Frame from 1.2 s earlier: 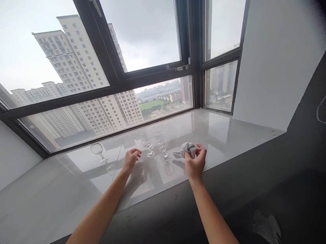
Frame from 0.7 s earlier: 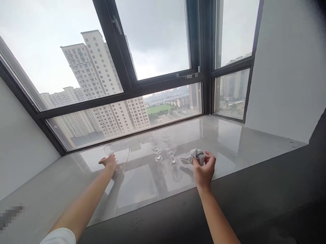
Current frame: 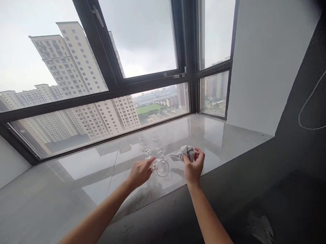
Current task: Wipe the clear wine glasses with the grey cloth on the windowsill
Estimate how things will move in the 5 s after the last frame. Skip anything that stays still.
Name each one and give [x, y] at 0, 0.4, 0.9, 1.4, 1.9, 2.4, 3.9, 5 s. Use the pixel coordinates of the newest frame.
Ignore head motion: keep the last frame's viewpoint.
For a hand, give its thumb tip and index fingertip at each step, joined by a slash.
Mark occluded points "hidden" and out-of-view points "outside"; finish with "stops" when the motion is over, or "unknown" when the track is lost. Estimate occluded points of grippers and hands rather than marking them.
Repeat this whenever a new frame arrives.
grey cloth: [186, 153] [183, 150] [162, 159] [165, 155] [171, 153] [170, 155] [184, 155] [184, 155]
clear wine glass: [159, 167] [158, 159] [156, 161] [156, 161] [147, 160] [144, 157] [148, 159] [148, 160]
left hand: [152, 168]/[152, 159] [151, 164]/[151, 155] [150, 165]/[152, 158] [151, 165]/[152, 157] [152, 164]/[146, 160] [149, 156]/[144, 154] [153, 161]/[150, 160] [155, 163]/[151, 164]
right hand: [185, 153]/[194, 149] [183, 151]/[192, 144] [168, 163]/[163, 153] [163, 157]/[167, 152] [171, 154]/[176, 148] [172, 156]/[177, 148] [184, 155]/[191, 148] [184, 155]/[190, 148]

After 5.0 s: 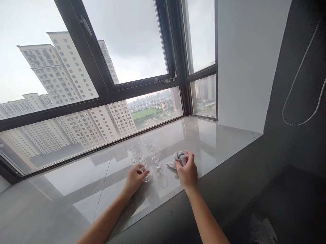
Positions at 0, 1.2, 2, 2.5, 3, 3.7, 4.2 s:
clear wine glass: [141, 168] [130, 165] [126, 159] [126, 160] [126, 160] [127, 161] [128, 161]
left hand: [149, 170]/[146, 172] [138, 164]/[137, 161] [135, 161]/[136, 163] [135, 160]/[136, 167] [134, 160]/[136, 167] [135, 160]/[134, 171] [135, 161]/[132, 172]

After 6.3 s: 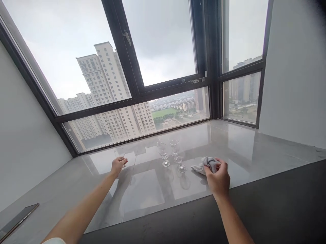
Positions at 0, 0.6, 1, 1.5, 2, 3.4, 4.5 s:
clear wine glass: [164, 154] [164, 154] [164, 154] [164, 154] [163, 152] [111, 172] [114, 167]

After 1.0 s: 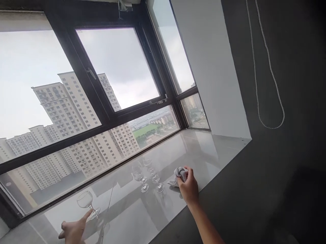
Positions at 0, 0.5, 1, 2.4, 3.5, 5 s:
clear wine glass: [140, 178] [140, 178] [140, 178] [73, 230] [79, 220] [80, 223]
left hand: [91, 210]/[63, 219] [138, 187]/[128, 180] [146, 176]/[136, 172] [89, 224]/[81, 230] [93, 233]/[82, 233] outside

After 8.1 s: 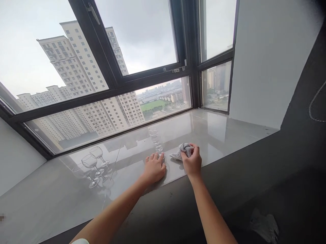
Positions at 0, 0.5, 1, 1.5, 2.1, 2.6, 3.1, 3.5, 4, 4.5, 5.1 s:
clear wine glass: [159, 148] [125, 153] [114, 150] [109, 152] stops
clear wine glass: [156, 140] [156, 140] [156, 140] [156, 140] [156, 142] [117, 155] [109, 158] stops
clear wine glass: [153, 134] [153, 134] [153, 134] [153, 134] [153, 134] [153, 134] [153, 134] [153, 136] [134, 153] [105, 167] [120, 158]
left hand: [164, 164]/[163, 154] [133, 164]/[133, 159] [122, 161]/[121, 157] [124, 163]/[120, 156] [164, 154]/[162, 148] [126, 168]/[126, 162] [130, 170]/[125, 162] [160, 146]/[160, 142] [139, 164]/[142, 160] [113, 179]/[114, 172] [128, 169]/[131, 166]

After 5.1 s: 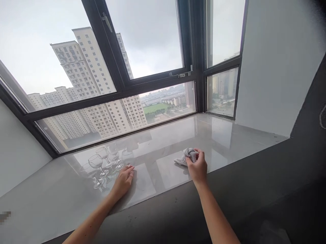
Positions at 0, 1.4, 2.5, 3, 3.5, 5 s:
grey cloth: [188, 156] [164, 145] [167, 150] [169, 150] [169, 151] [161, 154]
clear wine glass: [127, 159] [153, 151] [157, 158] [159, 158] [159, 158] [151, 153]
left hand: [132, 171]/[136, 167] [150, 160]/[150, 166] [156, 162]/[156, 159] [157, 162]/[157, 161] [156, 164]/[158, 162] [153, 159]/[154, 157]
right hand: [188, 156]/[194, 149] [164, 148]/[167, 139] [170, 156]/[168, 143] [171, 155]/[168, 143] [172, 155]/[169, 142] [163, 157]/[167, 144]

